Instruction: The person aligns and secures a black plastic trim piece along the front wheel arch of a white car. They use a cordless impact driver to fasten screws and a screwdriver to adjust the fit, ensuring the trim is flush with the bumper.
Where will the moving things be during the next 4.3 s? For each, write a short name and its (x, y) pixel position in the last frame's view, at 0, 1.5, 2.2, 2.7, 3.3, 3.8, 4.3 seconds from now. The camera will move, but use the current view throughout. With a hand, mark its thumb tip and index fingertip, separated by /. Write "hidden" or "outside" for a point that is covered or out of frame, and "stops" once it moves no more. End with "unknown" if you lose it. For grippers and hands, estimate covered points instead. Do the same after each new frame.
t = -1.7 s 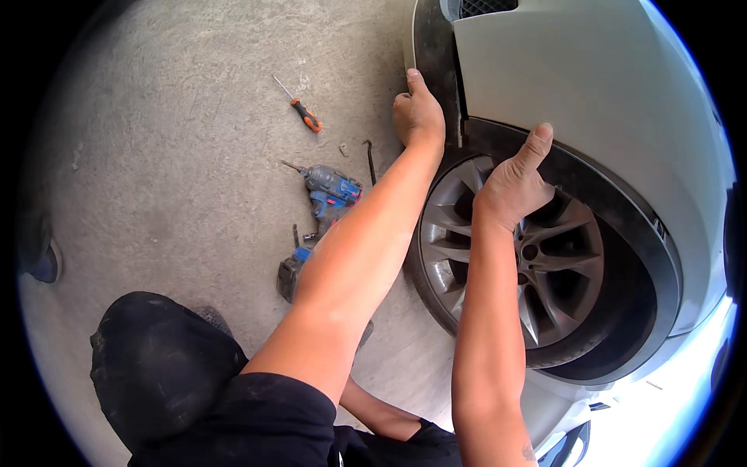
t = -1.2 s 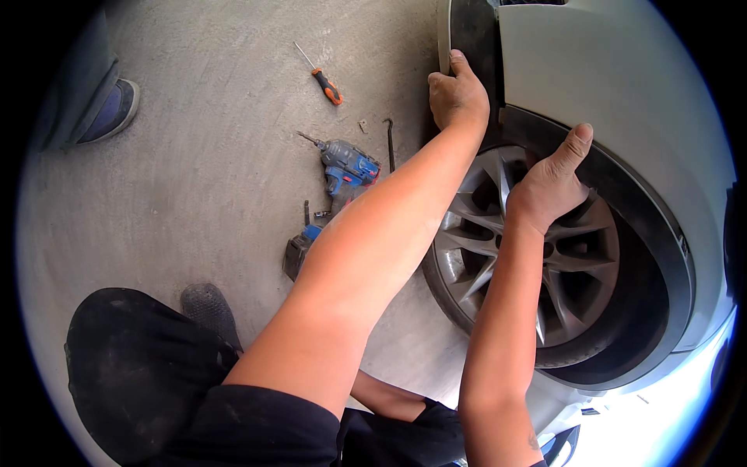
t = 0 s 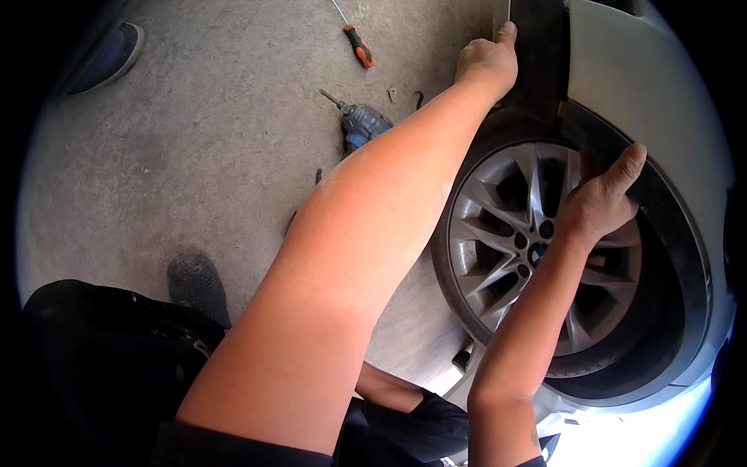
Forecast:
black plastic bumper trim: (535, 41) (517, 38) (619, 113) (630, 103) (611, 75) (621, 73) (610, 41)
left hand: (501, 19)/(487, 53) (494, 28)/(487, 55) (560, 136)/(594, 96) (596, 116)/(632, 70) (599, 102)/(612, 42) (583, 112)/(599, 81) (567, 97)/(584, 66)
right hand: (638, 146)/(617, 134) (599, 140)/(606, 132) (479, 145)/(476, 132) (501, 111)/(497, 88) (488, 96)/(479, 77) (489, 92)/(476, 74) (493, 67)/(477, 56)

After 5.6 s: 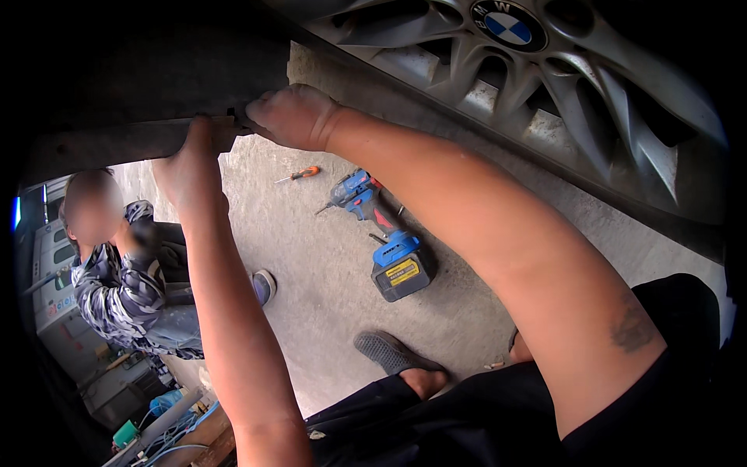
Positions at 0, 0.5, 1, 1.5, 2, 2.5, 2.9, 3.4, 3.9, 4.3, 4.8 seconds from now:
blue cordless impact driver: (383, 224) (383, 224) (381, 227) (379, 228) (374, 223) (352, 204) (329, 184) (311, 197) (331, 195) stops
black plastic bumper trim: (158, 135) (168, 123) (176, 132) stops
left hand: (201, 116)/(183, 113) (192, 99)/(182, 103) (232, 146)/(195, 135) (234, 145)/(195, 143) (228, 157)/(197, 146) (235, 157)/(203, 146) (239, 154)/(209, 141) (230, 103)/(241, 79) (228, 113)/(254, 73) (232, 104)/(258, 92) (230, 105)/(248, 93)
right hand: (255, 126)/(269, 115) (354, 194)/(371, 184) (374, 222)/(379, 208) (372, 219)/(378, 204) (361, 224)/(362, 210) (334, 193)/(337, 178) (315, 186)/(330, 169) (267, 205)/(275, 202) (298, 192)/(302, 186) (297, 194)/(299, 191) (299, 183)/(303, 178)

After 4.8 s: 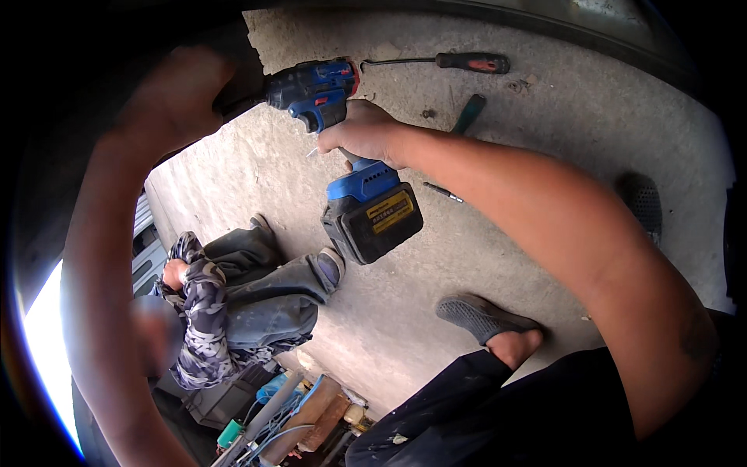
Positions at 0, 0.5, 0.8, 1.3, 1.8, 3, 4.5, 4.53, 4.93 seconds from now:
blue cordless impact driver: (350, 149) (365, 135) (359, 141) (351, 140) (344, 136) (343, 144) (346, 130) stops
left hand: (212, 96)/(228, 76) (231, 174)/(232, 154) (345, 218)/(350, 214) (382, 168)/(393, 165) (383, 182)/(393, 180) (390, 195)/(400, 194) (392, 171)/(401, 173) stops
right hand: (328, 146)/(333, 140) (342, 135)/(350, 128) (338, 143)/(344, 136) (343, 146)/(350, 145) (338, 148)/(342, 147) (344, 157)/(341, 151) (307, 139)/(337, 153) (308, 139)/(337, 152) (304, 132)/(332, 145)

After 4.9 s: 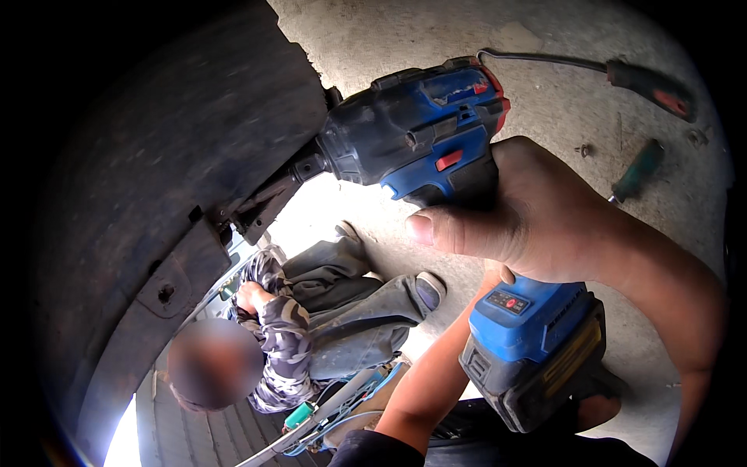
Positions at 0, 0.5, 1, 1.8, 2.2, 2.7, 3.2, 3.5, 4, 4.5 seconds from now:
blue cordless impact driver: (481, 210) (460, 202) (464, 195) (460, 191) (462, 165) (466, 166) (449, 150) (451, 149) (454, 158) (448, 148)
left hand: (528, 228)/(535, 226) (522, 248)/(529, 245) (525, 256)/(531, 253) (525, 261)/(530, 261) (528, 217)/(533, 217) (543, 228)/(544, 227) (536, 244)/(537, 243) (537, 240)/(538, 241) (537, 252)/(537, 253) (545, 243)/(544, 245)
right hand: (410, 239)/(455, 233) (401, 231)/(419, 208) (416, 223)/(432, 206) (413, 230)/(420, 193) (404, 209)/(442, 191) (409, 215)/(433, 191) (403, 202)/(409, 161) (407, 200)/(420, 167) (416, 208)/(416, 173) (408, 211)/(422, 178)

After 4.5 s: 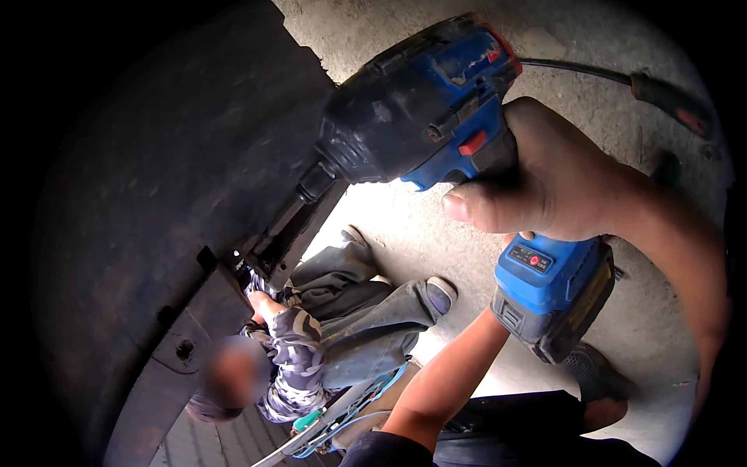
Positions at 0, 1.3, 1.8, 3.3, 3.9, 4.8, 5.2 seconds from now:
blue cordless impact driver: (490, 166) (494, 145) (476, 125) (473, 117) (465, 114) (502, 140) (534, 215)
left hand: (561, 252)/(559, 254) (565, 253)/(563, 256) (558, 244)/(557, 247) (548, 240)/(544, 239) (550, 240)/(547, 231) (552, 220)/(537, 203) (537, 193)/(534, 200)
right hand: (451, 233)/(459, 195) (449, 226)/(444, 156) (444, 188)/(432, 130) (437, 150)/(406, 88) (428, 156)/(387, 89) (430, 218)/(458, 138) (437, 209)/(486, 171)

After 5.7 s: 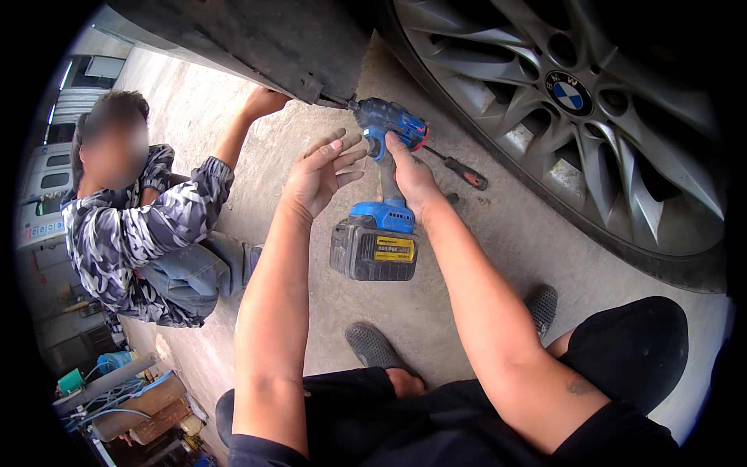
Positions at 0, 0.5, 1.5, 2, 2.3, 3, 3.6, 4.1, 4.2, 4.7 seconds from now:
blue cordless impact driver: (385, 181) (396, 184) (397, 177) (396, 168) (396, 163) (396, 168) (392, 167) (392, 166) (396, 163) (397, 155)
left hand: (335, 139)/(350, 133) (337, 94)/(348, 102) (320, 105)/(313, 98) (318, 107)/(322, 106) (317, 110)/(322, 107) (312, 109)/(316, 104) stops
right hand: (390, 135)/(374, 158) (372, 147)/(381, 162) (371, 138)/(380, 147) (366, 135)/(377, 142) (365, 133)/(373, 139) (365, 136)/(372, 144) (360, 139)/(362, 142) (357, 140)/(361, 143) (360, 139)/(362, 141) (357, 134)/(368, 137)

